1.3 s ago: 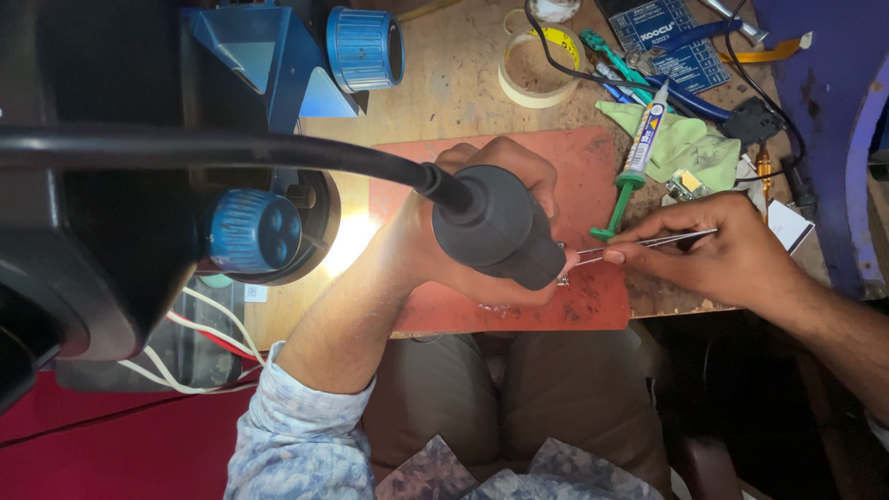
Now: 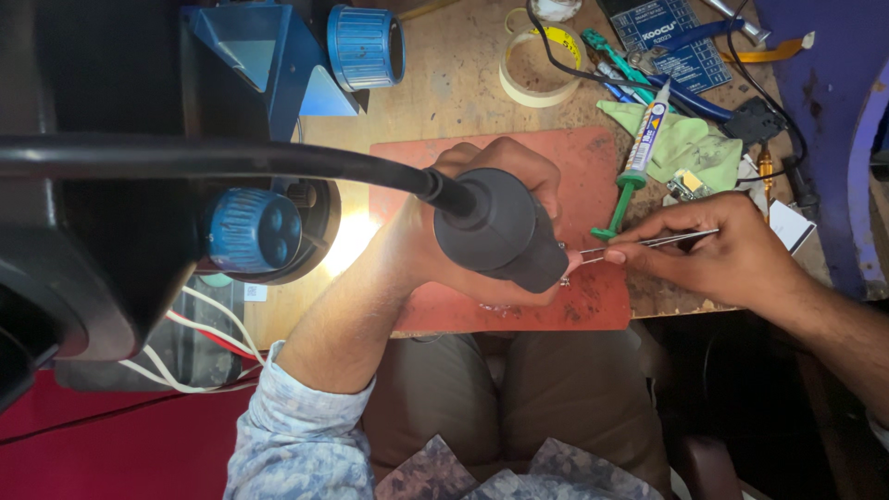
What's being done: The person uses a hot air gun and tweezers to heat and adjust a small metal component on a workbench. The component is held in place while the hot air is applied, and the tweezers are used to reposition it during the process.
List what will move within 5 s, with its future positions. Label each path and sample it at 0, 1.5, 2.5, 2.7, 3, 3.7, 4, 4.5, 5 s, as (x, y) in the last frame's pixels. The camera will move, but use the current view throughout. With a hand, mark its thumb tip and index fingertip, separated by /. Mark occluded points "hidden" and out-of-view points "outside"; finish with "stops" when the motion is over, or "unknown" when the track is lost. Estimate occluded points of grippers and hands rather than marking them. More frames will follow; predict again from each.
black hot air gun: (501, 232) (489, 240) (475, 246) (469, 247) (459, 248) (437, 278) (402, 384) (355, 442) outside
metal tweezers: (647, 244) (649, 247) (647, 248) (648, 247) (647, 242) (682, 166) (694, 124) (674, 246) (636, 329)
small square metal component: hidden hidden hidden hidden hidden (572, 178) (577, 121) (609, 205) (639, 282)
left hand: (573, 267)/(545, 204) (574, 267)/(540, 209) (566, 271)/(526, 206) (565, 269)/(523, 205) (565, 267)/(517, 201) (552, 292)/(485, 224) (534, 376)/(445, 324) (451, 442)/(338, 407) outside/(328, 485)
right hand: (624, 264)/(617, 250) (625, 268)/(618, 250) (622, 269)/(613, 248) (626, 267)/(616, 248) (626, 259)/(620, 239) (674, 168)/(672, 161) (691, 112)/(695, 128) (714, 223)/(706, 258) (659, 329)/(637, 348)

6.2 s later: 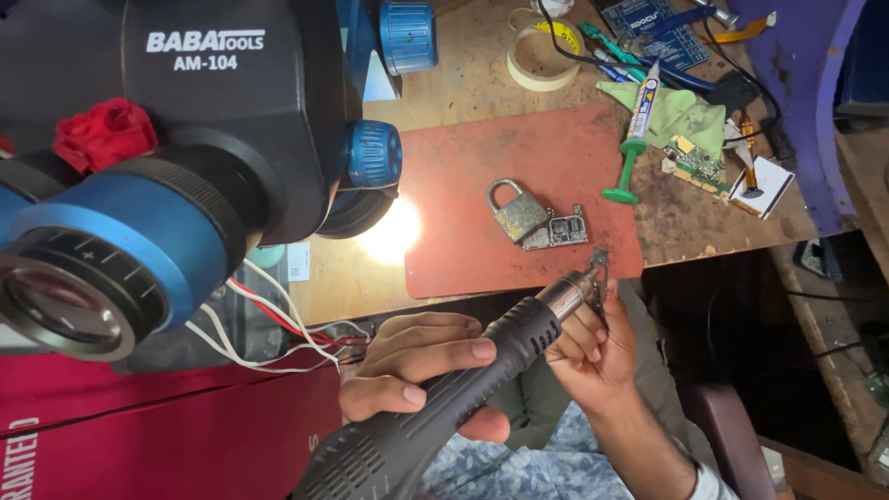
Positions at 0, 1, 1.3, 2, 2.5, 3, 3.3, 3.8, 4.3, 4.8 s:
black hot air gun: (438, 399) (436, 396) (434, 395) (434, 394) (436, 393) (436, 394) (434, 394) (420, 389) (411, 385) (420, 382)
metal tweezers: (601, 290) (607, 292) (607, 292) (606, 291) (606, 291) (606, 290) (605, 290) (626, 282) (664, 261) (670, 274)
small square metal component: (600, 257) (594, 262) (592, 262) (590, 264) (589, 265) (589, 265) (590, 266) (607, 252) (629, 222) (614, 242)
left hand: (509, 435)/(416, 380) (503, 429)/(413, 379) (503, 427)/(412, 372) (501, 425)/(409, 376) (508, 421)/(414, 372) (505, 430)/(415, 376) (508, 430)/(412, 376) (492, 416)/(396, 366) (486, 405)/(392, 363) (496, 403)/(401, 360)
right hand: (617, 286)/(597, 297) (632, 289)/(619, 314) (633, 291)/(620, 313) (634, 292)/(617, 306) (636, 291)/(618, 309) (636, 292)/(622, 315) (636, 293)/(620, 309) (654, 279)/(634, 308) (691, 265)/(680, 281) (682, 264)/(683, 279)

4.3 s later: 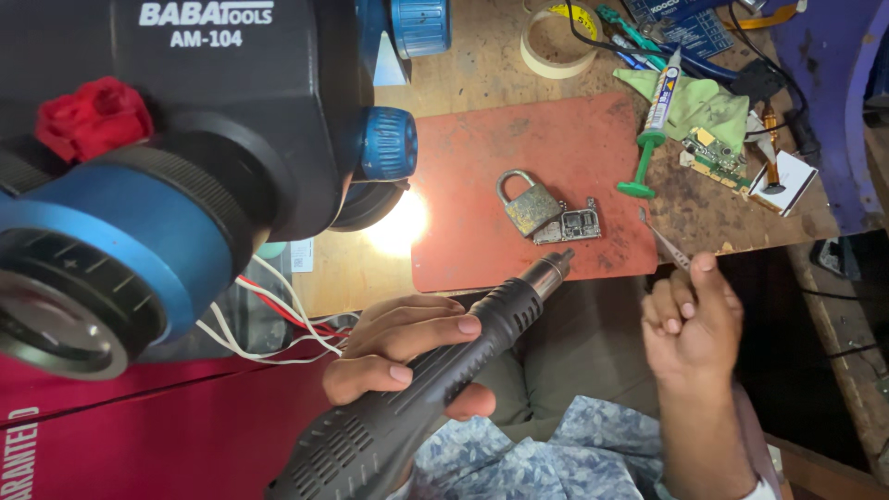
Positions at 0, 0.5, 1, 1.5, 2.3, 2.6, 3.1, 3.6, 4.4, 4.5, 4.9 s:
black hot air gun: (420, 386) (429, 382) (440, 386) (471, 374) (470, 365) (472, 364) stops
metal tweezers: (679, 257) (685, 270) (683, 263) (664, 269) stops
small square metal component: (643, 215) (627, 236) (631, 229) (608, 233) stops
left hand: (497, 408)/(400, 363) (507, 405)/(409, 360) (525, 417)/(432, 365) (546, 396)/(459, 346) (546, 382)/(457, 339) (547, 382)/(461, 336) (545, 374)/(460, 330) stops
right hand: (707, 262)/(695, 278) (697, 261)/(698, 275) (706, 260)/(702, 281) (692, 262)/(691, 293) (689, 266)/(686, 292) (688, 263)/(687, 297) (690, 262)/(689, 295) (693, 264)/(688, 295) (689, 265)/(685, 291) (691, 264)/(687, 295) (690, 263)/(688, 300)

